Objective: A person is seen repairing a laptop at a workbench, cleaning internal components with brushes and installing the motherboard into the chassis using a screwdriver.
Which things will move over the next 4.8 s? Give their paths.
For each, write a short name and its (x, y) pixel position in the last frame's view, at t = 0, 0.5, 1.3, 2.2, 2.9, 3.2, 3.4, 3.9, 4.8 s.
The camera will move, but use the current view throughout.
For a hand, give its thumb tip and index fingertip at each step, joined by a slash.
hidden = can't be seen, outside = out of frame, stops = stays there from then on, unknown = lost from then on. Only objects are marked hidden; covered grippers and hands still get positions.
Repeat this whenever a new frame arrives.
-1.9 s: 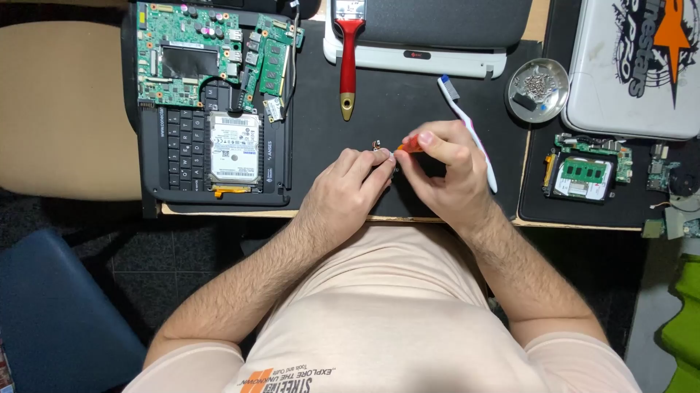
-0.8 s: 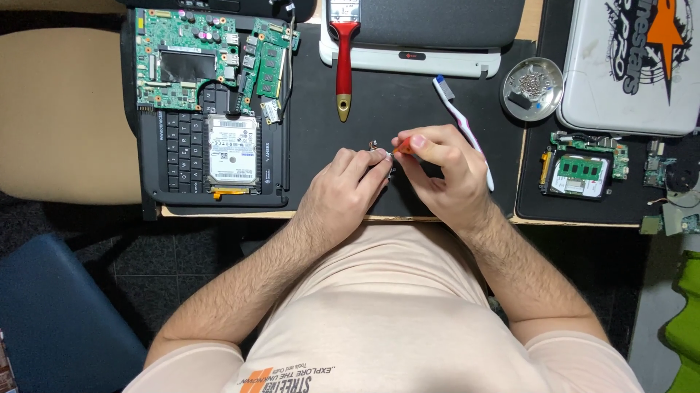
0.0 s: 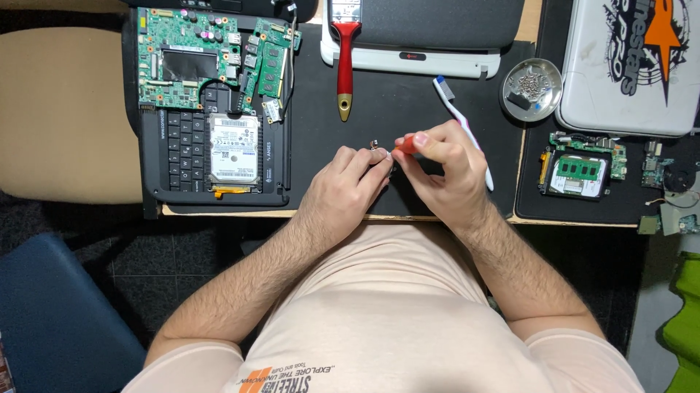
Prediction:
orange-red screwdriver: (407, 144) (446, 121) (416, 142) stops
small gray cooling fan: (382, 164) (383, 165) (339, 176) (174, 151) stops
silver hard drive with orange connector: (233, 151) (233, 151) (233, 151) (233, 151) (235, 151) (235, 148) (231, 155) (370, 185) (374, 185)
pink and white toothbrush: (465, 126) (465, 126) (465, 126) (465, 126) (465, 126) (465, 126) (465, 126) (465, 126) (469, 155)
left hand: (385, 171)/(387, 160) (385, 176)/(388, 161) (345, 189)/(318, 170) (205, 167)/(180, 167) (229, 186)/(202, 178) (211, 171)/(197, 166) (201, 175)/(205, 167) (365, 191)/(356, 180) (393, 198)/(399, 154)
right hand: (398, 147)/(410, 137) (433, 133)/(467, 105) (422, 151)/(424, 144) (451, 168)/(453, 183) (288, 224)/(259, 176) (285, 222)/(256, 173) (279, 200)/(253, 169) (393, 175)/(385, 165) (488, 161)/(508, 143)

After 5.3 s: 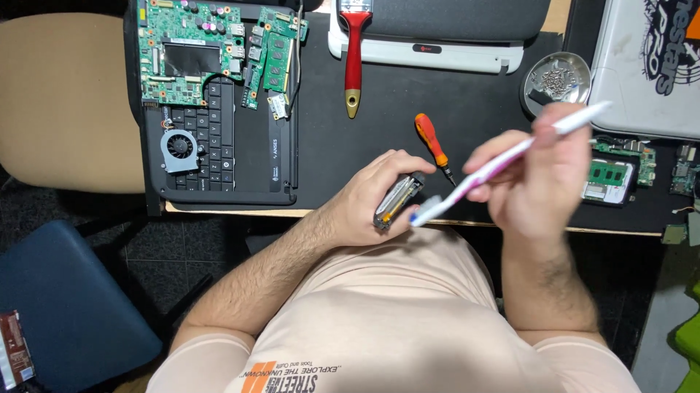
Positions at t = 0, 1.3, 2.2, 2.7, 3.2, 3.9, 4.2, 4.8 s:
pink and white toothbrush: (509, 159) (482, 138) (466, 150) (499, 131) (517, 139) (517, 130) (501, 130) (477, 157)
left hand: (418, 205)/(429, 171) (402, 198)/(422, 178) (407, 202)/(424, 176) (400, 193)/(419, 177) (401, 195)/(420, 175) (399, 192)/(419, 177) (395, 193)/(417, 175) (419, 217)/(418, 177)
right hand: (544, 127)/(538, 128) (473, 121)/(494, 108) (456, 136)/(480, 113) (497, 109)/(517, 90) (516, 122)/(542, 97) (513, 111)/(540, 85) (499, 106)/(522, 85) (458, 153)/(487, 117)

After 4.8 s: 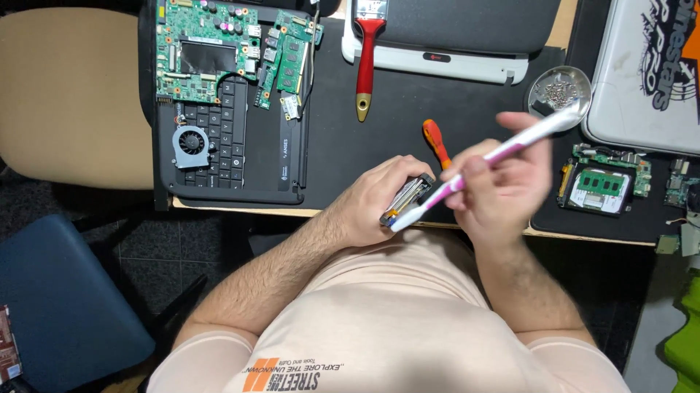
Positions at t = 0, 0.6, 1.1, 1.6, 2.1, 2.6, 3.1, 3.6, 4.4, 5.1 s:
silver hard drive with orange connector: (405, 201) (404, 199) (404, 198) (405, 199) (406, 201) (406, 200) (404, 200) (406, 200) (379, 190) (369, 188)
pink and white toothbrush: (488, 163) (528, 146) (484, 154) (537, 150) (483, 170) (490, 152) (497, 144) (474, 162) (470, 147) (466, 134)
red-handled paintbrush: (369, 42) (369, 42) (369, 42) (369, 42) (369, 42) (369, 42) (369, 42) (369, 42) (369, 42) (477, 81)
left hand: (428, 219)/(429, 180) (411, 196)/(430, 180) (414, 200)/(429, 180) (408, 198)/(430, 180) (431, 227)/(430, 182) (424, 205)/(432, 181) (414, 205)/(430, 175) (421, 206)/(432, 178) (403, 198)/(404, 157) (400, 197)/(392, 159)
right hand: (471, 157)/(499, 125) (528, 128)/(560, 98) (474, 140)/(499, 111) (537, 132)/(572, 105) (472, 160)/(496, 127) (487, 137)/(509, 103) (496, 126)/(523, 91) (467, 147)/(495, 111) (384, 100)/(404, 77) (501, 98)/(542, 81)

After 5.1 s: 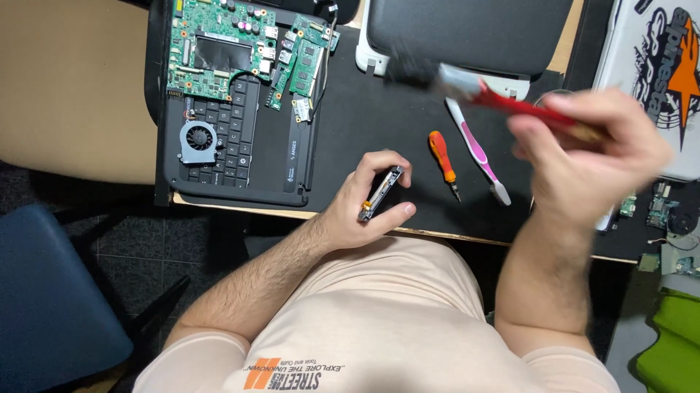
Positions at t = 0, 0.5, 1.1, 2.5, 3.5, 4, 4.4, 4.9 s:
red-handled paintbrush: (494, 98) (543, 195) (502, 258) (505, 235) (489, 214) (485, 205) (500, 228) (497, 204)
left hand: (410, 205)/(405, 167) (409, 228)/(411, 170) (413, 202)/(413, 179) (414, 215)/(414, 178) (407, 204)/(409, 174) (404, 205)/(409, 172) (409, 216)/(415, 179) (409, 204)/(411, 176)
right hand: (516, 116)/(554, 103) (635, 212)/(608, 190) (496, 278)/(486, 257) (492, 256)/(481, 234) (469, 228)/(477, 213) (461, 210)/(472, 198) (492, 243)/(487, 223) (480, 211)/(492, 193)

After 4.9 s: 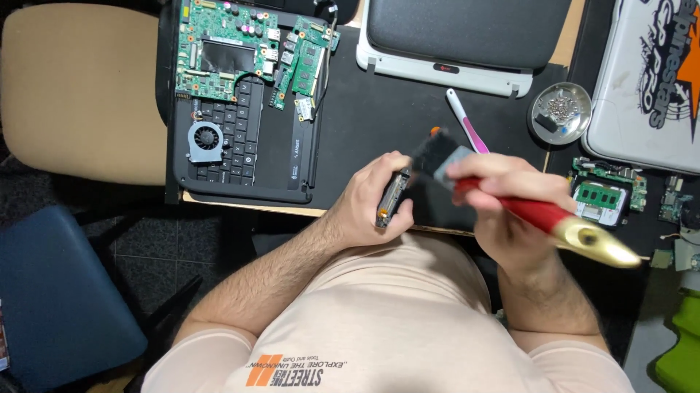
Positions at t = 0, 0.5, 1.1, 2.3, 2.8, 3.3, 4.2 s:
silver hard drive with orange connector: (393, 198) (389, 200) (391, 195) (366, 191) (309, 180) (268, 158) (262, 144)
red-handled paintbrush: (492, 196) (468, 216) (473, 106) (397, 54) stops
left hand: (410, 200)/(411, 172) (410, 213)/(412, 178) (403, 203)/(413, 175) (386, 218)/(348, 133) (289, 196)/(285, 170) (238, 193)/(220, 162) (274, 206)/(272, 208)
right hand: (475, 202)/(487, 186) (470, 231)/(476, 211) (467, 113)/(459, 87) (385, 198)/(380, 174) (298, 218)/(289, 153) (259, 196)/(252, 124) (304, 217)/(308, 206)

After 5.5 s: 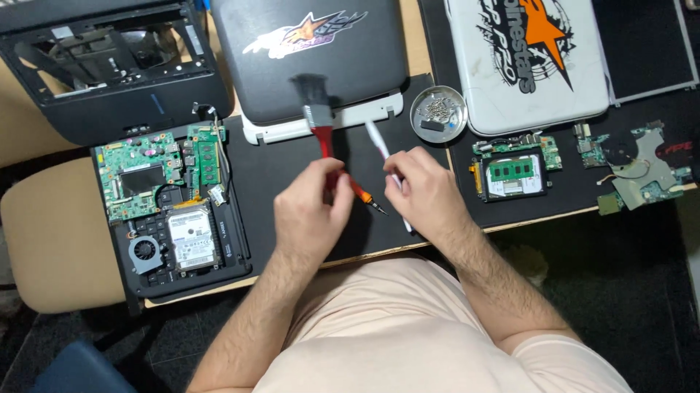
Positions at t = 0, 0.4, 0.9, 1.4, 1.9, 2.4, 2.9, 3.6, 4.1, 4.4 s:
orange-red screwdriver: (360, 192) (360, 192) (342, 175) (361, 186) (351, 174) (340, 161) (326, 145) (243, 249) (274, 224) hidden
pink and white toothbrush: (390, 169) (433, 199) (451, 37) (434, 33) stops
red-handled paintbrush: (325, 142) (411, 155) (434, 26) (417, 28) stops
white laptop shell with orange star logo: (527, 46) (527, 46) (527, 46) (527, 46) (513, 49) (529, 47) (518, 98) (337, 218) (344, 217) (338, 222)
left hand: (344, 179)/(345, 166) (423, 201)/(424, 184) (393, 203)/(390, 192) (363, 187)/(379, 185) (438, 153)/(431, 140) (445, 145)/(421, 121) (346, 131)/(343, 148) (266, 237)/(248, 258) (288, 230)/(272, 243) (271, 238)/(282, 239)
right hand: (389, 177)/(387, 170) (418, 161)/(414, 147) (436, 40)/(434, 26) (549, 57)/(614, 13) (538, 85)/(614, 29) (583, 42)/(601, 30) (599, 123)/(605, 73) (399, 206)/(412, 149) (401, 199)/(424, 152) (405, 198)/(418, 166)

